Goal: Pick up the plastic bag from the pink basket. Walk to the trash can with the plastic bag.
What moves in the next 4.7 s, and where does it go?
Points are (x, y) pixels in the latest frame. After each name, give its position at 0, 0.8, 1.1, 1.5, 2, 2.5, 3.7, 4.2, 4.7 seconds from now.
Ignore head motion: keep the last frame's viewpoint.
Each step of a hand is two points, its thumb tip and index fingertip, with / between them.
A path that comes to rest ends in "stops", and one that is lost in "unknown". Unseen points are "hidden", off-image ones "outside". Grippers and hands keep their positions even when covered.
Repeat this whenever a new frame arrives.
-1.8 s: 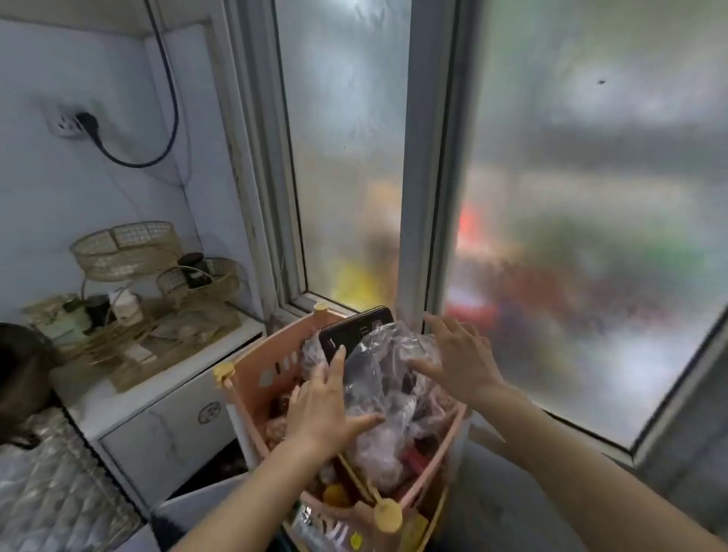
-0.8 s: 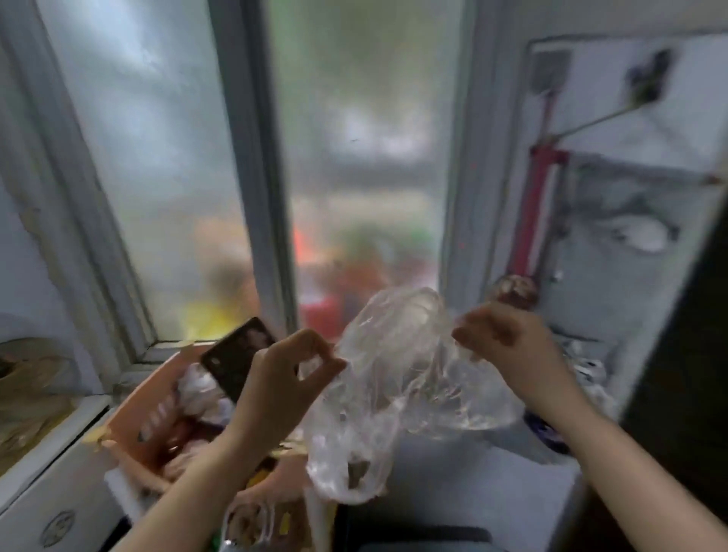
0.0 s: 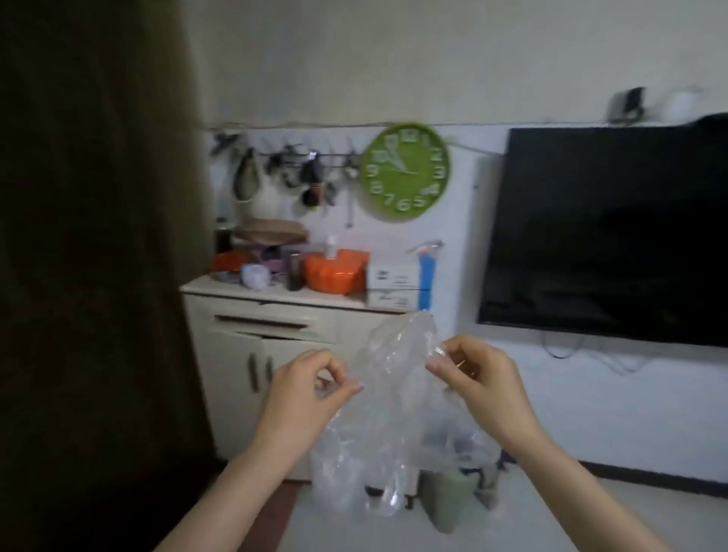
clear plastic bag: (389, 415) (641, 344) (720, 361) outside outside outside outside outside outside
left hand: (361, 388)/(342, 387) (608, 306)/(600, 301) (700, 335)/outside outside outside outside outside outside outside
right hand: (425, 359)/(432, 364) (714, 323)/(722, 324) outside outside outside outside outside outside outside

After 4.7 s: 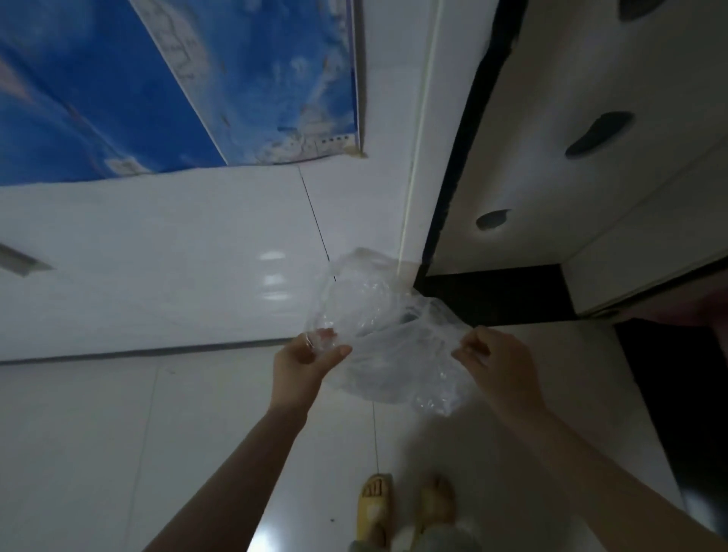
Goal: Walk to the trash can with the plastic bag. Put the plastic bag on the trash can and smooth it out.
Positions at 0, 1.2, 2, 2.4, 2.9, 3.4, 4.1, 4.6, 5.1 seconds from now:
clear plastic bag: (387, 336) (381, 346) (378, 365) (383, 370) (384, 369) (388, 368) (392, 373) (392, 371) (393, 364)
left hand: (349, 351)/(335, 333) (355, 372)/(342, 363) (351, 384)/(336, 369) (359, 387)/(330, 354) (379, 386)/(374, 356) (377, 377)/(371, 348) (373, 388)/(373, 357) (365, 366)/(364, 340) (363, 359)/(362, 338)
right hand: (451, 354)/(465, 356) (400, 363)/(401, 365) (412, 386)/(412, 387) (417, 385)/(417, 385) (422, 388)/(423, 388) (425, 398)/(429, 385) (403, 386)/(402, 349) (372, 385)/(371, 359) (379, 393)/(372, 371)

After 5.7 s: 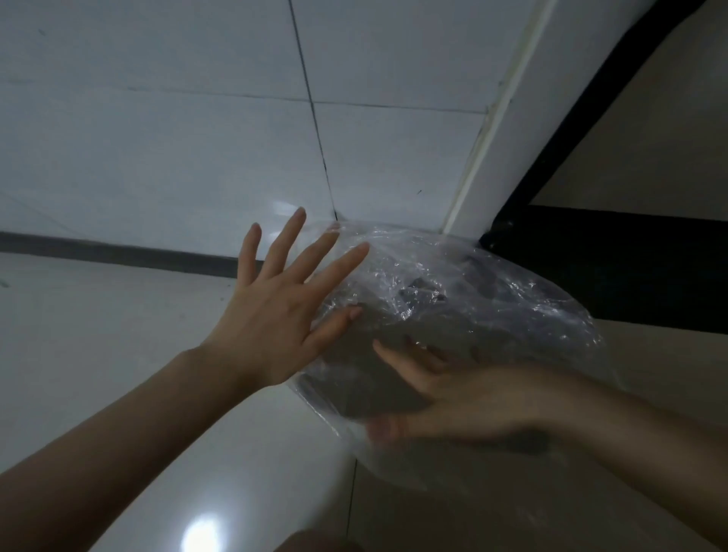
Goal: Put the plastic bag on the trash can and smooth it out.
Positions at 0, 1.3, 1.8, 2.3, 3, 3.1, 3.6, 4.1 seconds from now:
clear plastic bag: (449, 353) (439, 367) (430, 377) (431, 380) (443, 377) (446, 371) (428, 360) (428, 364)
left hand: (358, 302)/(364, 240) (320, 343)/(342, 287) (342, 384)/(362, 316) (343, 407)/(346, 299) (358, 334)/(339, 244) (345, 286)/(320, 252) (294, 273)/(286, 295) (345, 383)/(398, 339)
right hand: (371, 435)/(373, 338) (356, 382)/(355, 360) (359, 437)/(365, 347) (395, 492)/(379, 364) (551, 328)/(557, 293) (551, 319)/(560, 294) (555, 312)/(562, 327) (504, 411)/(451, 360)

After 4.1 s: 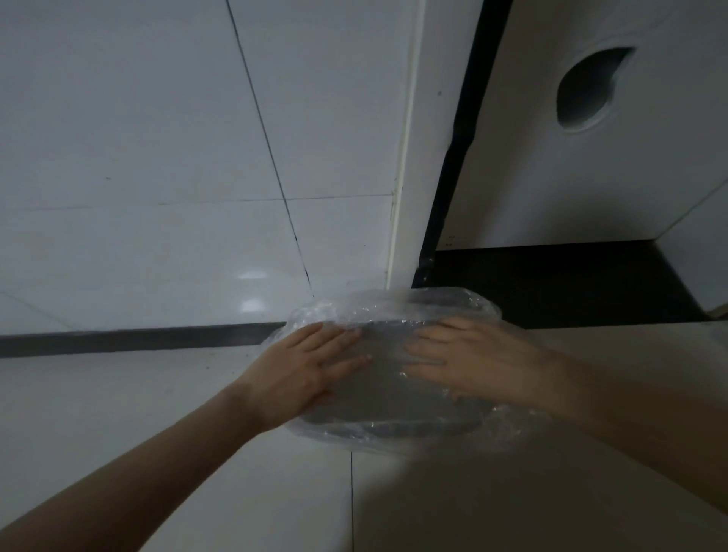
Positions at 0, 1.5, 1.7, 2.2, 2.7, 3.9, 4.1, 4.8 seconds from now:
left hand: (331, 398)/(367, 354) (313, 451)/(331, 375) (299, 474)/(320, 395) (309, 320)/(307, 336) (295, 303)/(289, 312) (324, 455)/(326, 451) (318, 479)/(313, 466) (342, 402)/(371, 370)
right hand: (454, 395)/(408, 363) (482, 447)/(442, 371) (485, 445)/(445, 367) (482, 316)/(490, 333) (490, 308)/(491, 325) (503, 441)/(500, 440) (497, 453)/(495, 442) (464, 391)/(435, 363)

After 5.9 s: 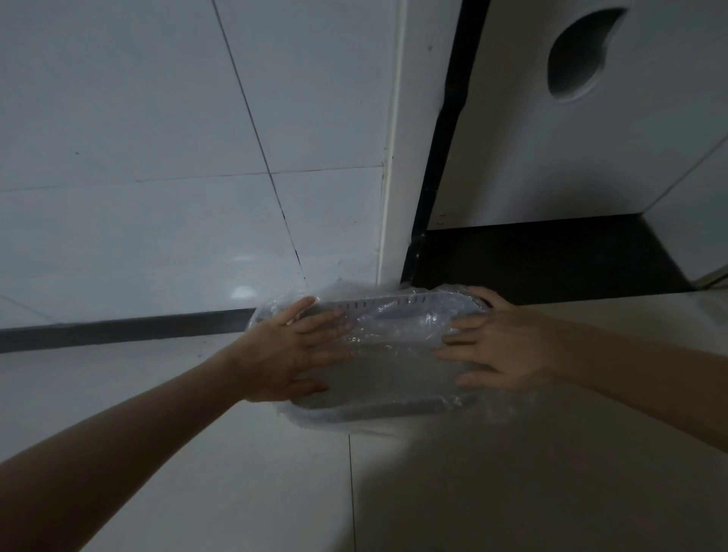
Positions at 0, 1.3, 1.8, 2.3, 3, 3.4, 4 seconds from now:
clear plastic bag: (384, 359) (394, 359) (390, 358) (384, 366) (383, 361) (376, 366) (399, 360)
left hand: (323, 382)/(346, 346) (303, 337)/(275, 290) (333, 426)/(299, 335) (316, 436)/(281, 358) (281, 441)/(271, 442) (289, 435)/(269, 425) (336, 433)/(326, 297)
right hand: (457, 381)/(429, 348) (500, 309)/(504, 289) (463, 414)/(471, 347) (455, 405)/(455, 337) (334, 410)/(339, 398) (332, 430)/(333, 390) (471, 416)/(457, 304)

